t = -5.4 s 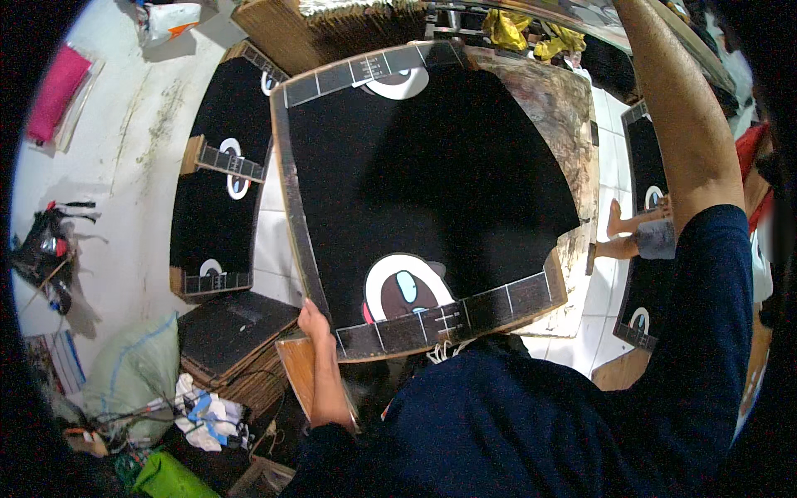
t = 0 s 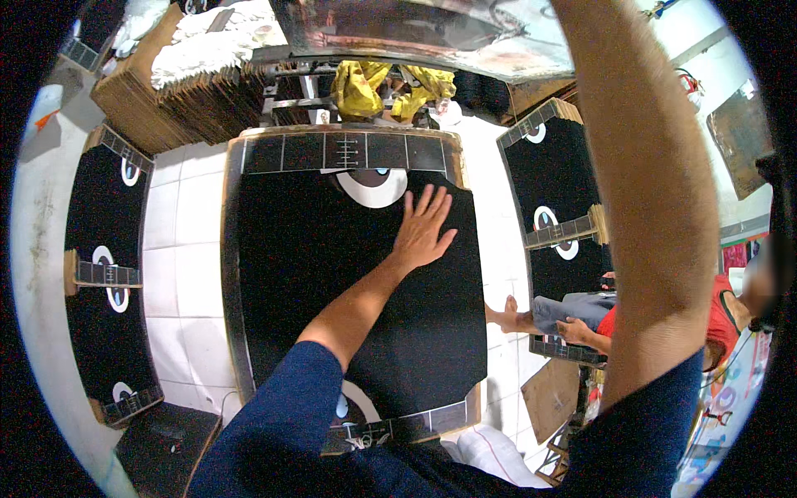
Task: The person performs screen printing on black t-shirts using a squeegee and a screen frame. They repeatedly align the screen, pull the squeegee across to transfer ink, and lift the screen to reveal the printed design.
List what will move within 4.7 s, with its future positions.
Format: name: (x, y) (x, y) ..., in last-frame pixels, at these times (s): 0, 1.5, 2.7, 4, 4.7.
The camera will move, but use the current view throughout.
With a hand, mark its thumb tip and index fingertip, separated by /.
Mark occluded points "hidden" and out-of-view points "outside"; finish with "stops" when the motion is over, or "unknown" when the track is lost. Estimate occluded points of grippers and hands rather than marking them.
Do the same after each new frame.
wooden screen printing frame: hidden (390, 205) (354, 256) (401, 188) (389, 212)
ink-stained squeegee: hidden (360, 129) hidden (340, 142) (366, 129)
left hand: (452, 231)/(446, 196) outside outside (241, 492)/(229, 493) (333, 316)/(280, 284)

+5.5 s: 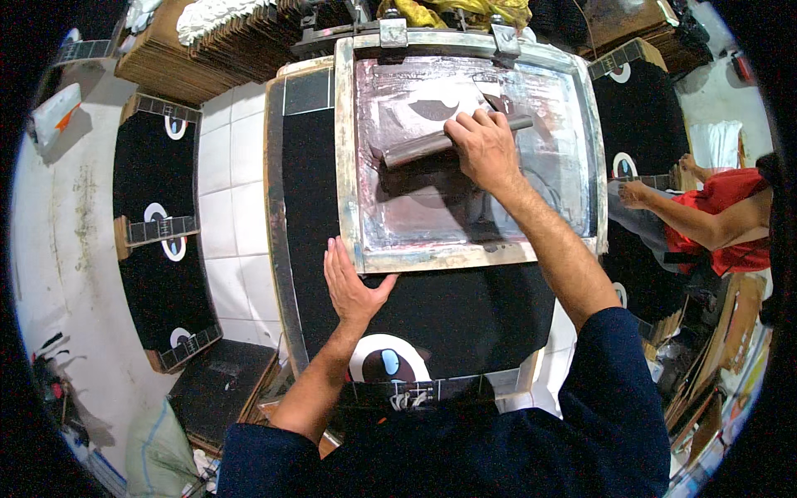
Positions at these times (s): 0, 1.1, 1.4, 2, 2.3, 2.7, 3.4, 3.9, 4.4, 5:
wooden screen printing frame: (471, 152) (469, 155) (472, 153) (470, 156) (472, 150) (467, 147) (469, 150) (467, 145) (470, 142) outside
ink-stained squeegee: (455, 139) (449, 78) (450, 123) (448, 119) (447, 150) (448, 146) (433, 79) (442, 162) (474, 244) hidden
left hand: (392, 273)/(338, 239) (391, 276)/(339, 241) (393, 276)/(341, 240) (391, 276)/(340, 239) (391, 272)/(338, 236) (391, 268)/(334, 241) (393, 271)/(337, 245) (393, 267)/(336, 243) (389, 262)/(320, 233) (286, 288)/(278, 289)
right hand: (463, 140)/(449, 126) (448, 87)/(449, 66) (460, 134)/(451, 111) (459, 126)/(451, 111) (461, 150)/(453, 141) (464, 145)/(455, 125) (452, 95)/(447, 68) (467, 166)/(452, 145) (482, 228)/(479, 206) unknown

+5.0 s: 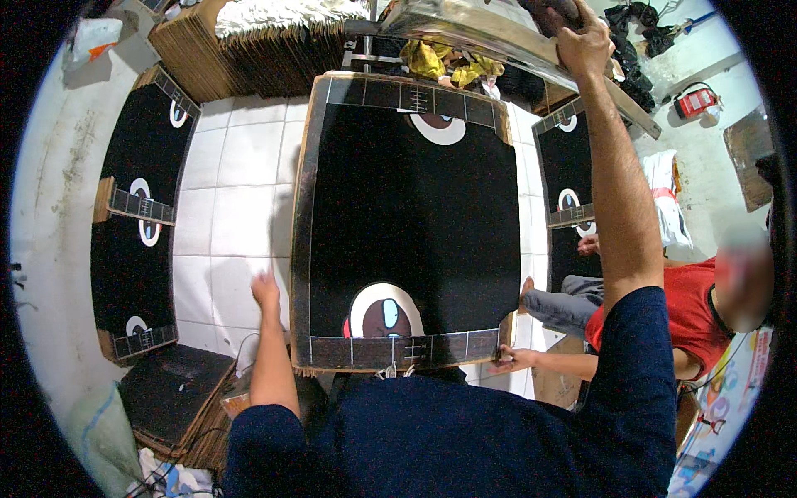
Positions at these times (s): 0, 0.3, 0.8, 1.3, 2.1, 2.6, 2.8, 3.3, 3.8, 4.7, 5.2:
black t-shirt on a board: hidden hidden hidden (278, 235) (349, 232) (349, 222) (356, 216) (410, 216) (396, 232) stops
wooden screen printing frame: (517, 44) (499, 34) (508, 38) (489, 33) (541, 58) (526, 47) (525, 44) (555, 75) (556, 80) (563, 85) (554, 84)
ink-stained squeegee: (550, 15) outside outside outside hidden hidden hidden hidden hidden hidden hidden
left hand: (275, 267)/(265, 270) (293, 331)/(299, 335) (285, 346)/(275, 335) (247, 276)/(244, 279) (509, 345)/(514, 333) (326, 320)/(290, 316) (256, 336)/(260, 346) (275, 312)/(286, 315) (277, 319)/(282, 330) (298, 321)/(276, 318) (300, 319)/(272, 316)
right hand: (558, 15)/(567, 3) outside outside outside outside outside outside outside outside outside outside

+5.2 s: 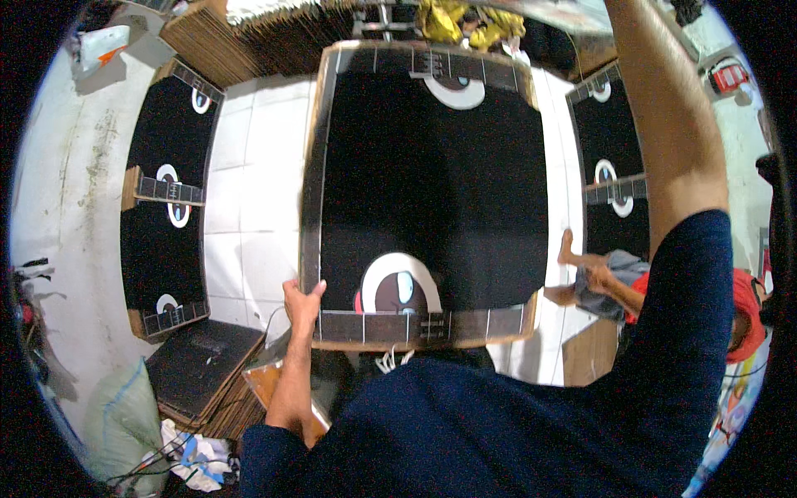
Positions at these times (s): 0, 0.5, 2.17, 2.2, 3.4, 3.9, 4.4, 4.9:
wooden screen printing frame: (567, 15) outside (503, 85) (497, 93) (472, 115) stops
ink-stained squeegee: hidden hidden (501, 120) (495, 127) (467, 105) (457, 61) (454, 57) (463, 70)
left hand: (322, 282)/(293, 280) (375, 203)/(349, 172) (368, 149)/(390, 145) (368, 157)/(389, 158) (410, 205)/(374, 168) stops

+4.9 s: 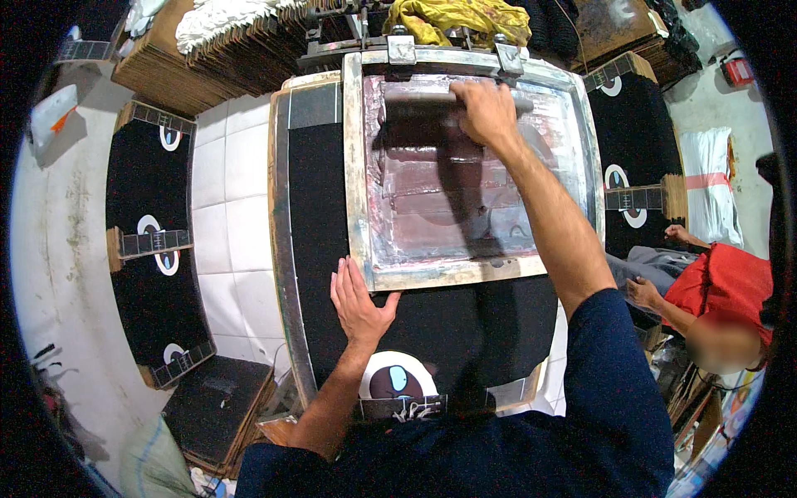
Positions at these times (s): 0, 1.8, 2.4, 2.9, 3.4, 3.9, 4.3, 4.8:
wooden screen printing frame: (473, 172) (465, 170) (477, 167) (533, 129) outside outside outside outside
ink-stained squeegee: (456, 101) (457, 95) (478, 191) (563, 38) hidden hidden hidden hidden
left hand: (397, 289)/(351, 259) (397, 288)/(347, 265) (393, 279)/(331, 256) (360, 231)/(248, 165) (315, 348)/(318, 346) (315, 364)/(310, 358) (311, 371)/(305, 368) (281, 356)/(275, 353)
right hand: (462, 118)/(456, 96) (466, 105)/(458, 84) (486, 208)/(479, 182) (608, 108)/(615, 64) unknown

